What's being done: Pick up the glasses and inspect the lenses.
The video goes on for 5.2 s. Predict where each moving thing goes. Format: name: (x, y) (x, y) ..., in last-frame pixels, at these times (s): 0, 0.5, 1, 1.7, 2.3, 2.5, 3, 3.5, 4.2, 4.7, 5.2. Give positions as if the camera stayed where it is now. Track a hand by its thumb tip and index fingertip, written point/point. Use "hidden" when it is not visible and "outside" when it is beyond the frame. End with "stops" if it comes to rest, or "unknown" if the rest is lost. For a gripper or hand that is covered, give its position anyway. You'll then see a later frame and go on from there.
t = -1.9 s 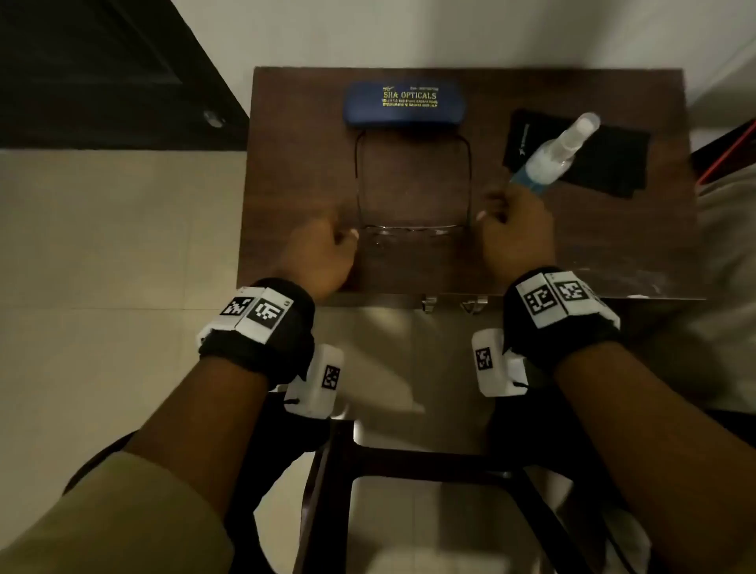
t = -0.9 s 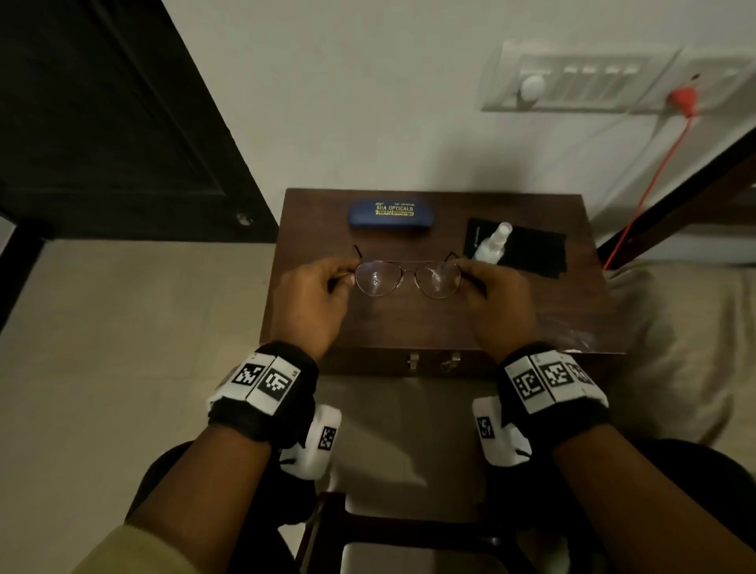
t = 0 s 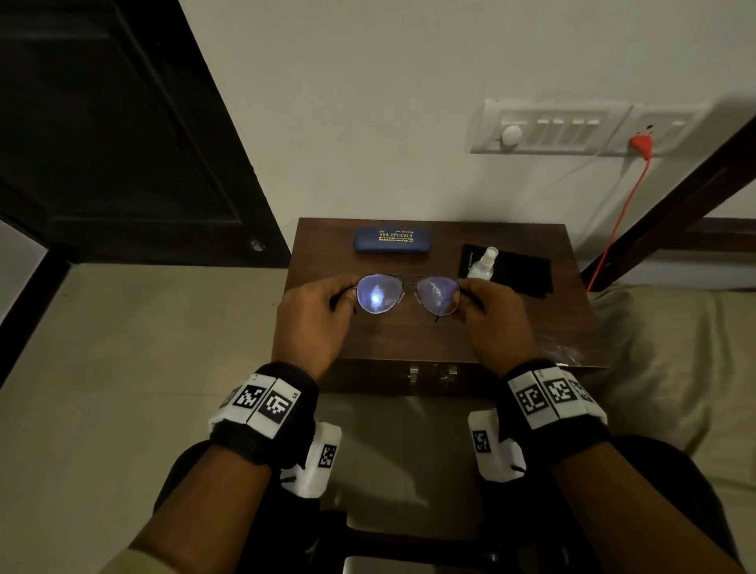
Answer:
thin metal-framed eyeglasses: (409, 292) (396, 303) (414, 305) (404, 320) (394, 296) (391, 296) (391, 306) (396, 317) (385, 317) (387, 314) (390, 308)
left hand: (355, 289)/(360, 276) (361, 302)/(363, 267) (419, 314)/(418, 274) (377, 333)/(371, 302) (339, 297)/(341, 282) (336, 296)/(338, 283) (340, 299)/(342, 285) (395, 314)/(391, 315) (333, 301)/(351, 308) (345, 304)/(347, 294) (356, 314)/(355, 305)
right hand: (458, 295)/(448, 287) (448, 288)/(439, 276) (415, 303)/(411, 283) (468, 296)/(455, 301) (463, 289)/(460, 274) (462, 292)/(456, 277) (460, 288)/(458, 278) (410, 301)/(400, 316) (452, 285)/(439, 293) (434, 292)/(429, 304) (427, 304)/(429, 298)

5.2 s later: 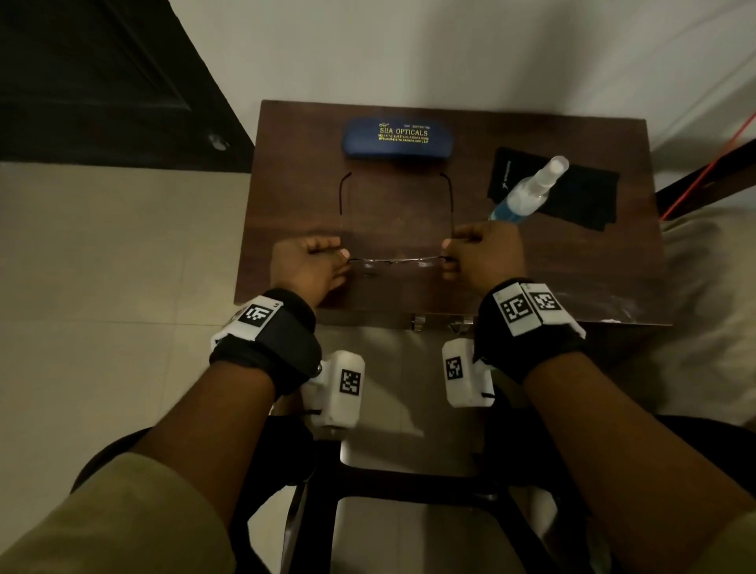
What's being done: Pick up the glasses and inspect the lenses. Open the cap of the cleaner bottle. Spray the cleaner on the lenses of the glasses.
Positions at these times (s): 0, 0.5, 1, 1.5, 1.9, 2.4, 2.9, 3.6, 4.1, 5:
lens cleaner spray bottle: (526, 195) (526, 195) (526, 195) (543, 195) (555, 190) (527, 211) (541, 212) (525, 219) (520, 219) (533, 222)
small clear bottle cap: (555, 167) (555, 167) (555, 167) (573, 171) (626, 189) (603, 209) (599, 217) (552, 228) (568, 234) hidden
left hand: (346, 253)/(344, 239) (345, 259)/(346, 239) (492, 219)/(480, 190) (549, 189)/(536, 188) (564, 202)/(558, 173) (540, 226)/(536, 192) (552, 235)/(543, 206) (540, 234)/(525, 199) (533, 235)/(523, 202) (435, 236)/(440, 209)
right hand: (446, 240)/(449, 230) (451, 238)/(451, 232) (563, 205)/(554, 213) (562, 169)/(555, 151) (635, 176)/(624, 175) (612, 206)/(604, 203) (602, 210)/(593, 190) (546, 237)/(551, 212) (564, 227)/(568, 204) (514, 231)/(562, 188)

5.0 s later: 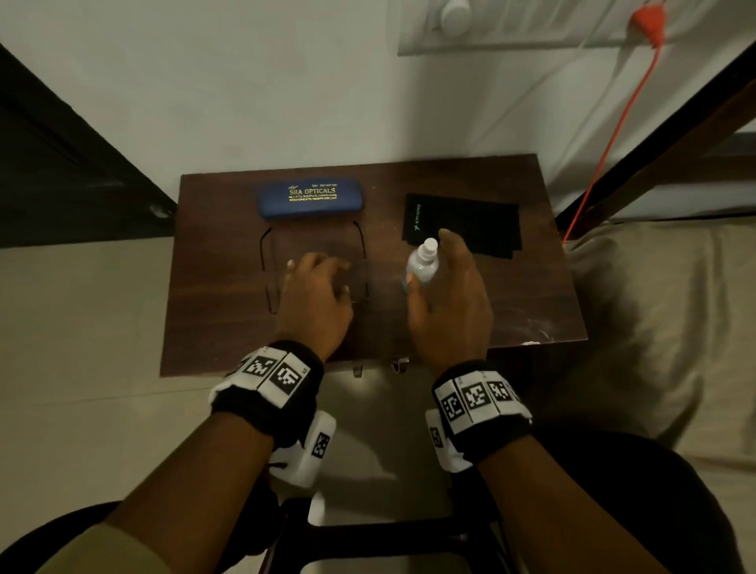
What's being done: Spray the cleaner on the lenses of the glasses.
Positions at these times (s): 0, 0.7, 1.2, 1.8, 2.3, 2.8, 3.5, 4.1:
thin metal-framed eyeglasses: (319, 308) (315, 309) (298, 297) (293, 323) (281, 313) (275, 320) (283, 314) (277, 291)
lens cleaner spray bottle: (422, 266) (416, 254) (416, 301) (396, 364) (360, 319) (350, 336) (358, 328) (358, 321)
left hand: (343, 288)/(346, 261) (313, 309)/(310, 306) (303, 303)/(300, 310) (286, 324)/(288, 350) (270, 300)/(287, 322) (268, 305)/(277, 326) (272, 304)/(287, 315) (270, 289)/(284, 284)
right hand: (408, 276)/(441, 234) (394, 264)/(431, 209) (408, 289)/(439, 225) (363, 340)/(393, 264) (332, 322)/(344, 247) (328, 340)/(320, 275) (337, 336)/(333, 264) (337, 327)/(341, 254)

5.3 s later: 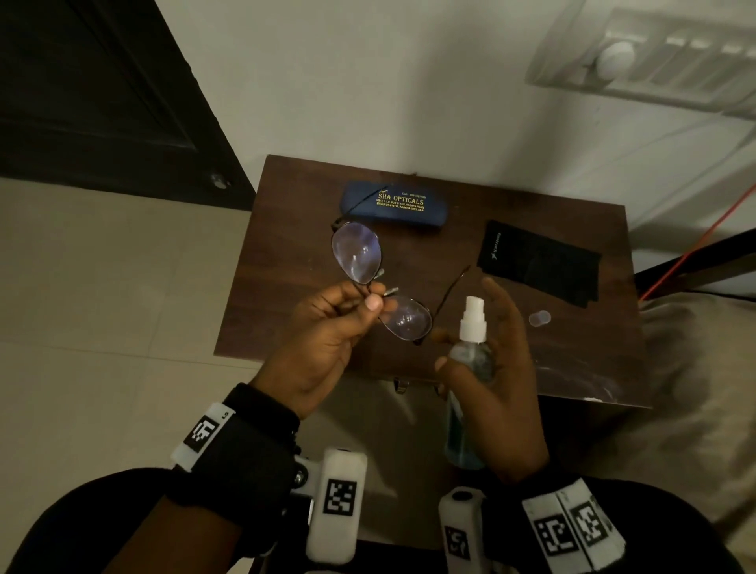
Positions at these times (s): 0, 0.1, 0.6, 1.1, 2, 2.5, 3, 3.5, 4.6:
thin metal-framed eyeglasses: (382, 290) (380, 290) (395, 311) (396, 301) (428, 308) (409, 296) (411, 300) (398, 290) (361, 289)
lens cleaner spray bottle: (469, 379) (465, 382) (478, 358) (486, 346) (431, 357) (479, 346) (472, 348) (482, 340) (492, 344)
left hand: (374, 306)/(386, 296) (376, 302)/(384, 294) (352, 298)/(358, 261) (344, 293)/(349, 274) (369, 303)/(369, 278) (351, 292)/(350, 267) (354, 295)/(355, 272) (354, 296)/(359, 275) (366, 342)/(378, 331)
right hand: (440, 360)/(479, 283) (435, 365)/(455, 293) (448, 361)/(450, 319) (456, 345)/(490, 278) (408, 357)/(425, 295) (457, 346)/(477, 285) (449, 345)/(472, 291) (454, 338)/(492, 288) (463, 343)/(508, 294)

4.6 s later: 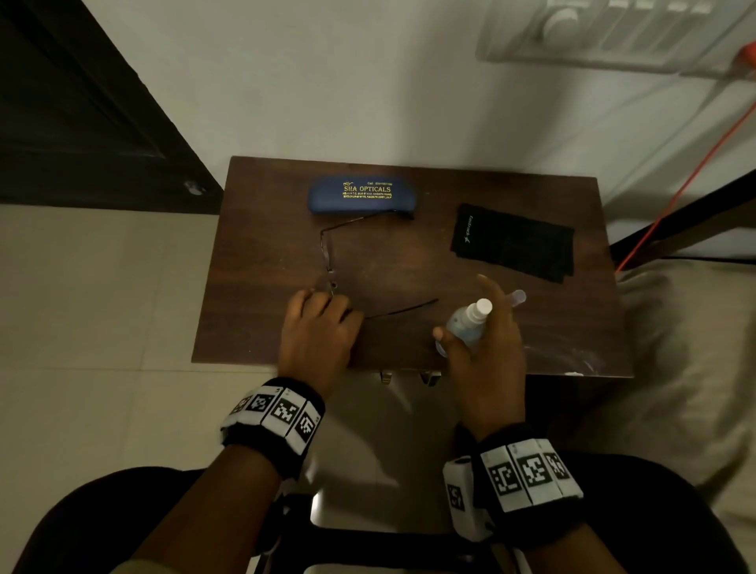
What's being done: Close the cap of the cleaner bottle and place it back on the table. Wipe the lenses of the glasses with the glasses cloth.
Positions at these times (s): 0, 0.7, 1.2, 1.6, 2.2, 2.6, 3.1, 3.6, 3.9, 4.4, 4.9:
lens cleaner spray bottle: (462, 328) (432, 294) (446, 277) (432, 262) (428, 257) (474, 241) (567, 278) stops
small clear bottle cap: (516, 298) (518, 298) (519, 298) (509, 253) (481, 256) (512, 210) (584, 268) (597, 266) stops
left hand: (343, 336)/(353, 324) (425, 320)/(422, 282) (430, 305)/(424, 272) (421, 296)/(417, 255) (420, 290)/(418, 250) (467, 271)/(459, 231) (500, 304)/(509, 261) (478, 308)/(482, 277) (381, 281)/(395, 273) (326, 291)/(326, 292) (333, 295)/(332, 298)
right hand: (434, 329)/(474, 276) (499, 264)/(506, 246) (514, 297)/(511, 300) (507, 267)/(507, 243) (481, 266)/(478, 247) (453, 269)/(462, 269) (531, 291)/(548, 277) (539, 318)/(545, 322) (475, 309)/(474, 321) (488, 244)/(501, 223) (489, 236)/(495, 221)

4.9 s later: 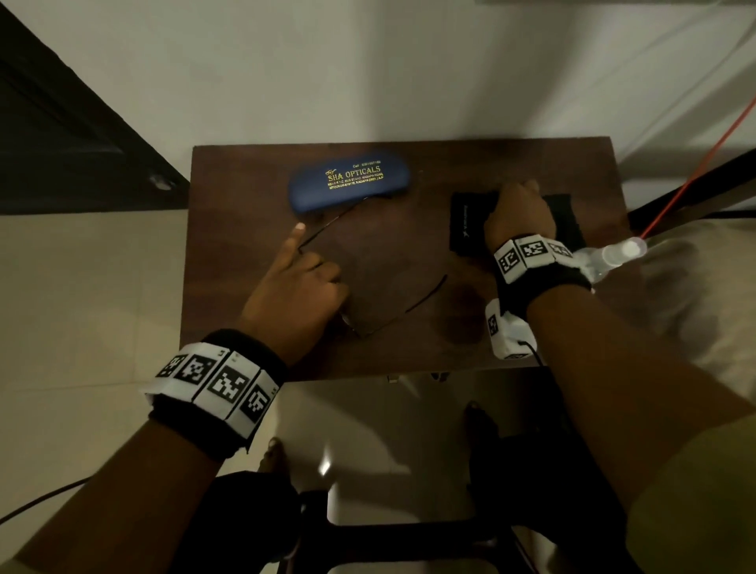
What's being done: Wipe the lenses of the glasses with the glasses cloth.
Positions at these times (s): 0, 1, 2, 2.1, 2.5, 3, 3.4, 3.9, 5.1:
thin metal-framed eyeglasses: (328, 290) (366, 301) (414, 342) (417, 345) (421, 378) (418, 385) (415, 380) (417, 362) (393, 339)
black glasses cloth: (514, 221) (520, 227) (409, 280) (419, 281) (421, 316) (414, 328) (422, 316) (424, 300) (446, 305)
left hand: (326, 301)/(326, 304) (361, 293)/(374, 300) (409, 331)/(423, 332) (421, 331)/(430, 331) (422, 355)/(440, 351) (419, 363)/(431, 359) (413, 359)/(423, 373) (408, 350)/(419, 354) (388, 322)/(397, 348)
right hand: (495, 215)/(500, 198) (556, 195)/(549, 183) (412, 304)/(476, 208) (420, 304)/(482, 219) (429, 347)/(490, 241) (428, 348)/(432, 304) (431, 316)/(419, 283) (421, 305)/(420, 276) (448, 295)/(447, 264)

